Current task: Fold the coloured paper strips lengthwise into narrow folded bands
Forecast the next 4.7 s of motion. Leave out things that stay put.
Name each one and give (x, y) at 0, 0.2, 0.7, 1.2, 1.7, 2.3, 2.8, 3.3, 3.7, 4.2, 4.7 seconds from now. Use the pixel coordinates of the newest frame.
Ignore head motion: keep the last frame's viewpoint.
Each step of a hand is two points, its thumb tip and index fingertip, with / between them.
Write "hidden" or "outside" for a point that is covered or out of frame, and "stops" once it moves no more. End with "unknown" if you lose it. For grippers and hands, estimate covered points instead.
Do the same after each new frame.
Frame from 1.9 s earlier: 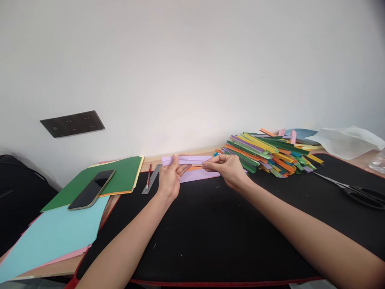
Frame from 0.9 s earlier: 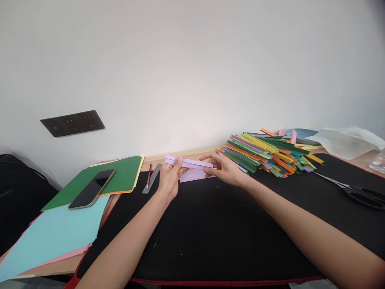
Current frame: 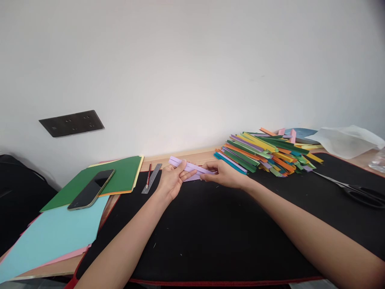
purple folded paper strip: (192, 167) (195, 171) (194, 171) (193, 170) (184, 164) (178, 162) (178, 162) (180, 164) (180, 165) (183, 162) (187, 166)
left hand: (187, 160)/(188, 164) (192, 162)/(194, 165) (198, 167)/(200, 167) (194, 167)/(197, 167) (193, 165)/(197, 166) (190, 161)/(192, 161) (190, 161)/(191, 161) (189, 162)/(189, 164) (189, 164)/(186, 165) (186, 161)/(186, 161) (192, 163)/(193, 165)
right hand: (202, 177)/(202, 178) (199, 179)/(201, 182) (196, 179)/(197, 182) (197, 181)/(195, 184) (198, 179)/(197, 177) (200, 173)/(202, 170) (199, 173)/(202, 171) (201, 174)/(204, 161) (200, 173)/(198, 163) (199, 174)/(198, 174) (197, 176)/(197, 180)

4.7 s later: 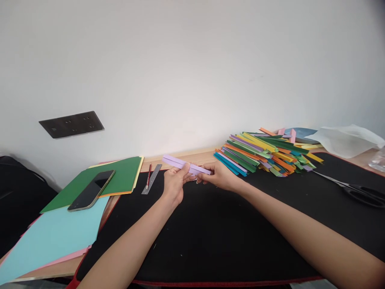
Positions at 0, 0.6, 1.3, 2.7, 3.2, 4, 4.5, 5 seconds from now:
purple folded paper strip: (187, 166) (190, 166) (196, 165) (198, 169) (199, 180) (192, 186) (201, 174) (227, 141)
left hand: (192, 164)/(193, 165) (194, 163)/(195, 166) (193, 168)/(190, 164) (189, 165)/(192, 168) (201, 185)/(195, 194) (202, 183)/(199, 193) (196, 180)/(196, 190) (184, 170)/(185, 176)
right hand: (197, 177)/(198, 181) (202, 179)/(198, 170) (209, 176)/(211, 179) (210, 165)/(204, 169) (203, 179)/(203, 182) (204, 172)/(202, 172) (210, 172)/(214, 174) (230, 141)/(230, 148)

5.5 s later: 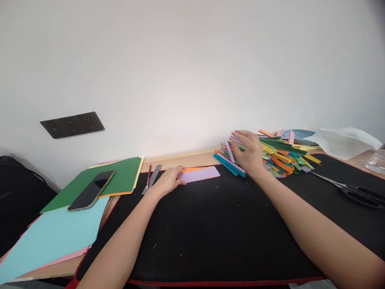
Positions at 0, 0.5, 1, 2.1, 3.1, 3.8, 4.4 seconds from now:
purple paper strip: (200, 174) (200, 175) (197, 173) (191, 171) (205, 178) (199, 166) (209, 172)
left hand: (186, 183)/(186, 169) (183, 180)/(187, 167) (184, 174)/(188, 166) (190, 165)/(186, 158) (196, 170)/(194, 162) (206, 176)/(197, 160) (189, 162)/(196, 158)
right hand: (233, 144)/(231, 133) (215, 162)/(216, 159) (208, 176)/(208, 180) (201, 179)/(196, 181) (198, 178)/(196, 173) (200, 174)/(197, 169) (197, 184)/(202, 184)

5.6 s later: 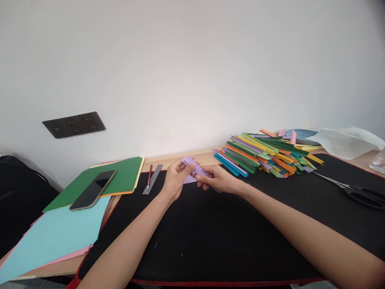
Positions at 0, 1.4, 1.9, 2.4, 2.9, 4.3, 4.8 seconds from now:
purple paper strip: (199, 171) (203, 173) (204, 174) (205, 175) (205, 175) (201, 170) (193, 165)
left hand: (195, 166)/(194, 159) (194, 165)/(197, 165) (195, 166)/(196, 166) (194, 166)/(196, 167) (194, 165)/(194, 167) (190, 164)/(189, 164) (192, 163)/(192, 162)

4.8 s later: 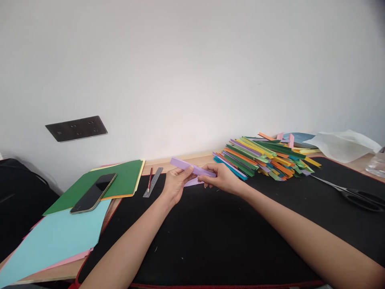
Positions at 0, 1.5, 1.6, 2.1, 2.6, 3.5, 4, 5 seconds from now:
purple paper strip: (194, 169) (186, 164) (186, 164) (186, 163) (186, 163) (187, 167) (191, 169) (186, 165)
left hand: (193, 166)/(193, 166) (186, 162)/(185, 167) (186, 162)/(186, 167) (186, 162)/(187, 166) (186, 162)/(188, 165) (188, 165)/(183, 169) (191, 166)/(190, 169) (186, 161)/(184, 166)
right hand: (199, 179)/(199, 178) (204, 167)/(208, 169) (204, 168)/(211, 168) (204, 168)/(211, 161) (204, 169)/(209, 161) (202, 170)/(201, 170) (200, 176)/(198, 174) (206, 174)/(203, 165)

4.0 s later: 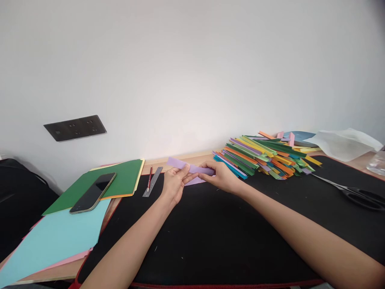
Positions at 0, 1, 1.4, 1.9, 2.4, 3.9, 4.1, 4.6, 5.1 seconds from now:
purple paper strip: (191, 168) (185, 164) (194, 168) (197, 168) (199, 165) (194, 168) (198, 169) (206, 177) (204, 178)
left hand: (191, 165)/(190, 168) (186, 160)/(183, 165) (198, 174)/(195, 171) (195, 172)/(191, 168) (180, 161)/(175, 158) (190, 163)/(187, 161) (195, 168)/(193, 164) (198, 171)/(198, 167) (198, 171)/(198, 169)
right hand: (200, 175)/(198, 173) (206, 173)/(203, 164) (202, 176)/(203, 179) (206, 178)/(208, 181) (208, 175)/(211, 178) (204, 177)/(202, 167) (202, 175)/(200, 169) (204, 169)/(198, 169) (199, 179)/(197, 175)

